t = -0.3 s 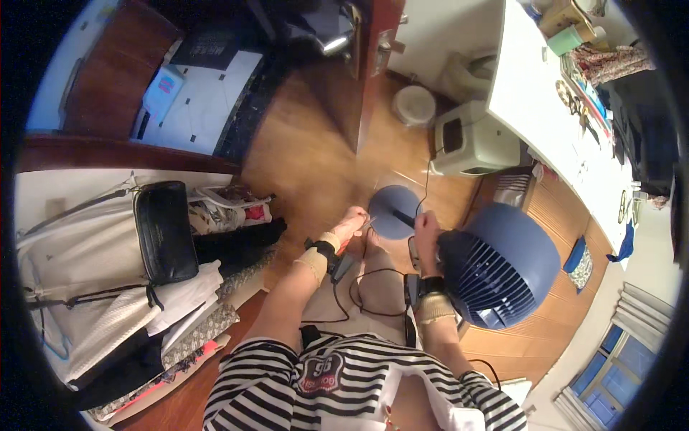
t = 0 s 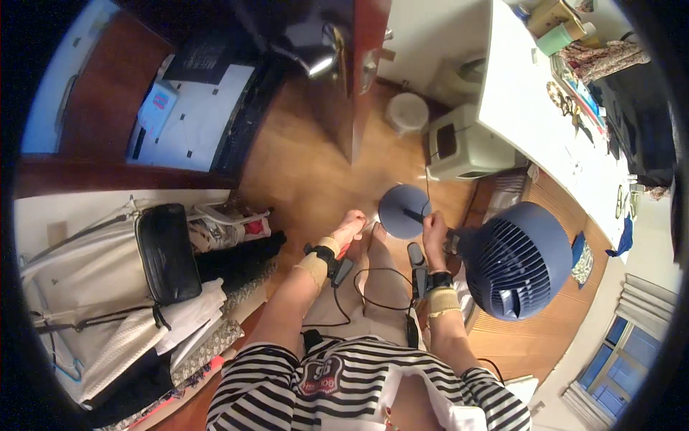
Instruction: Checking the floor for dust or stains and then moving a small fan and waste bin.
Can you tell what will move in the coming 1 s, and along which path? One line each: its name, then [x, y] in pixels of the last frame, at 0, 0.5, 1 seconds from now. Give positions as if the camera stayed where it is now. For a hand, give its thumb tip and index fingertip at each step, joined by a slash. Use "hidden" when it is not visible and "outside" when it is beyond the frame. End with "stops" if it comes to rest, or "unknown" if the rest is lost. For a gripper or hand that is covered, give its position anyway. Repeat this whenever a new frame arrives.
blue pedestal fan: [490, 254] [501, 248] [456, 242]
small red hand tool: [344, 249] [370, 206] [377, 173]
left hand: [363, 220]/[367, 221] [389, 173]/[392, 175] [391, 147]/[394, 149]
right hand: [430, 214]/[431, 219] [417, 178]/[419, 183] [418, 118]/[419, 119]

